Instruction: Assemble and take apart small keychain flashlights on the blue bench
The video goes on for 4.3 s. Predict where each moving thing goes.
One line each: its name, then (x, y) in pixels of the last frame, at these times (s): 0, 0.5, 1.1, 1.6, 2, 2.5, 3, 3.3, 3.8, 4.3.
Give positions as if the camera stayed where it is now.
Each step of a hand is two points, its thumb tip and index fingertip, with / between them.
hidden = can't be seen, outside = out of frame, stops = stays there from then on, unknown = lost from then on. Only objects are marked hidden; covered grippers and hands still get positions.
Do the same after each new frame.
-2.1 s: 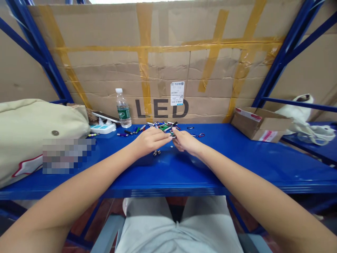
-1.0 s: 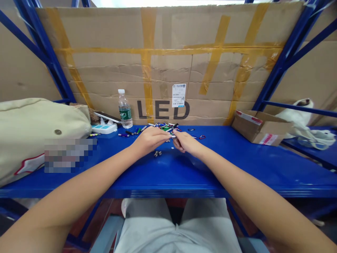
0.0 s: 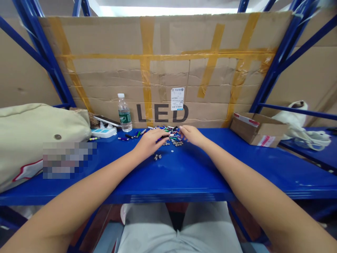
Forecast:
left hand: (168, 139)/(170, 136) (167, 144)/(171, 142) (166, 145)/(166, 142) (164, 143)/(165, 141) (162, 144)/(164, 142) (165, 142)/(165, 142) (166, 140)/(167, 140) (166, 140)/(168, 138) (165, 137)/(166, 134) (162, 125)/(161, 127)
right hand: (180, 129)/(180, 136) (191, 132)/(193, 133) (169, 145)/(171, 146) (166, 143)/(172, 151) (168, 145)/(176, 152) (169, 139)/(170, 145) (168, 138)/(169, 143) (167, 137)/(169, 143) (167, 138)/(168, 143) (196, 192)/(182, 193)

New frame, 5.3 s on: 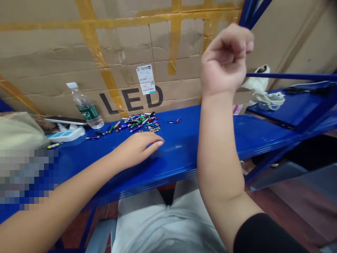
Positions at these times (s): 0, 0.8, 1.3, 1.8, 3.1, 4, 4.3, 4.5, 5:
red keychain flashlight: hidden hidden hidden hidden (119, 126) (137, 130) (136, 130) (139, 130) (140, 132)
silver button battery: hidden hidden hidden hidden hidden hidden (148, 127) (141, 123) (144, 128)
left hand: (163, 144)/(166, 143) (197, 158)/(194, 138) (201, 153)/(206, 133) (146, 109)/(147, 112) (122, 126)/(116, 129) (134, 130)/(139, 129) (136, 131)/(140, 129) (139, 131)/(142, 129) (140, 134)/(143, 130)
right hand: (255, 44)/(236, 38) (191, 98)/(190, 95) (186, 92)/(180, 94) (145, 96)/(152, 101) (155, 125)/(154, 128) (153, 131)/(151, 131) (149, 127)/(148, 127) (144, 123)/(142, 123) (144, 127)/(142, 125)

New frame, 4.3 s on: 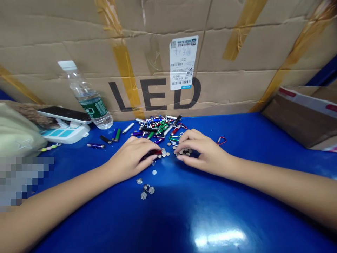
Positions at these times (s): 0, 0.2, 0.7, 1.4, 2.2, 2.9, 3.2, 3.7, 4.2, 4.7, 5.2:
red keychain flashlight: (155, 152) (160, 156) (163, 161) (156, 154) (163, 163) (154, 146) (156, 148) (159, 151) (160, 154) (161, 155) (161, 158)
silver button battery: (176, 154) (169, 153) (171, 160) (163, 154) hidden hidden hidden hidden hidden hidden hidden
silver button battery: hidden hidden hidden (181, 153) (172, 164) (159, 140) (162, 143) (166, 147) (168, 152) (169, 153) hidden
silver button battery: hidden hidden hidden hidden hidden hidden hidden hidden (177, 161) (178, 160) (171, 156)
left hand: (156, 155)/(161, 150) (161, 160)/(166, 154) (162, 165)/(168, 158) (157, 158)/(163, 152) (164, 167)/(169, 162) (157, 149)/(157, 143) (156, 151)/(158, 146) (158, 155)/(161, 150) (159, 158)/(164, 152) (160, 159)/(165, 153) (161, 161)/(166, 156)
right hand: (179, 157)/(176, 155) (174, 155)/(171, 153) (174, 163)/(170, 158) (182, 155)/(182, 153) (177, 168)/(173, 167) (172, 161)/(167, 160) (171, 163)/(166, 160) (174, 158)/(173, 160) (179, 159)/(177, 157) (179, 161)/(178, 162) (172, 153)/(174, 158)

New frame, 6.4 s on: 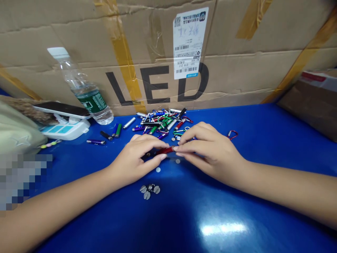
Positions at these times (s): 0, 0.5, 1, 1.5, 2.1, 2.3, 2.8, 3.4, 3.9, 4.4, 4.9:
red keychain flashlight: (164, 150) (160, 142) (161, 146) (164, 147) (165, 154) (165, 153) (165, 154) (165, 154) (166, 159) (170, 158) (166, 156)
silver button battery: (175, 148) (168, 136) hidden hidden hidden hidden hidden hidden hidden hidden hidden
silver flashlight end cap with loop: hidden hidden (174, 148) (178, 144) (181, 153) (181, 153) (179, 156) stops
left hand: (164, 155)/(169, 149) (161, 147)/(163, 141) (163, 150)/(165, 143) (162, 151)/(169, 145) (166, 157)/(171, 152) (165, 156)/(170, 147) (166, 157)/(169, 152) (166, 157)/(169, 151) (168, 161)/(172, 160) (160, 159)/(170, 160) (167, 159)/(170, 154)
right hand: (181, 151)/(176, 152) (173, 161)/(166, 151) (178, 148)/(174, 148) (180, 145)/(179, 145) (182, 155)/(186, 159) (182, 153)/(186, 157) (184, 155)/(182, 159) (183, 156)/(184, 160) (184, 157)/(188, 168) (176, 156)/(186, 171) (178, 155)/(185, 165)

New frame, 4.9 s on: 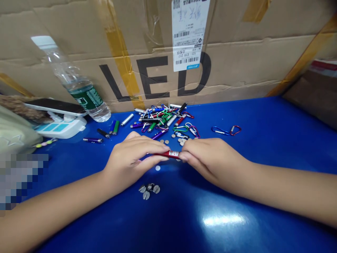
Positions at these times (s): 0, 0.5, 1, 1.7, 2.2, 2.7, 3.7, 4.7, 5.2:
red keychain flashlight: (165, 154) (162, 148) (164, 153) (162, 150) (163, 150) (167, 148) (155, 131) (160, 141) (161, 141)
silver flashlight end cap with loop: (180, 156) (179, 149) (179, 156) (179, 152) (179, 154) (183, 148) (169, 127) (177, 143) (177, 144)
red carabiner clip: (235, 130) (235, 130) (235, 130) (235, 130) (235, 130) (235, 130) hidden (205, 132) (203, 167)
left hand: (167, 157)/(169, 152) (165, 152)/(165, 145) (166, 155)/(168, 150) (163, 152)/(167, 141) (166, 154)/(164, 144) (163, 150)/(163, 147) (151, 134)/(150, 131) (157, 142)/(157, 138) (157, 143)/(157, 140)
right hand: (178, 153)/(186, 163) (181, 153)/(183, 152) (190, 150)/(187, 153) (183, 153)/(188, 163) (188, 156)/(192, 166) (187, 150)/(192, 158) (216, 131)/(215, 133) (210, 131)/(204, 132) (210, 181)/(194, 170)

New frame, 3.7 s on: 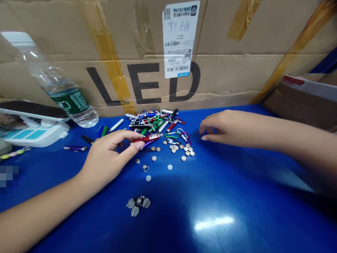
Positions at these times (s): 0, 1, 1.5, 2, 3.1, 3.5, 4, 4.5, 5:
red keychain flashlight: (146, 138) (151, 150) (152, 150) (152, 151) (166, 178) (168, 180) (166, 171) (162, 161) (160, 158)
silver flashlight end cap with loop: (161, 135) (168, 151) (169, 152) (169, 154) (186, 188) (186, 190) (186, 179) (180, 163) (178, 157)
red carabiner clip: hidden (196, 141) (194, 178) (179, 195) (170, 156) (172, 163) (170, 162) (177, 150) (176, 150)
left hand: (141, 142)/(141, 139) (148, 151)/(148, 147) (148, 152)/(148, 148) (148, 153)/(149, 148) (161, 178)/(167, 173) (162, 179)/(166, 173) (164, 169)/(166, 168) (157, 160)/(158, 157) (155, 158)/(154, 157)
right hand: (206, 139)/(205, 140) (200, 139)/(195, 139) (202, 193)/(186, 181) (185, 194)/(182, 191) (175, 160)/(166, 152) (176, 166)/(182, 169) (175, 162)/(181, 163) (180, 155)/(187, 162) (178, 154)/(184, 166)

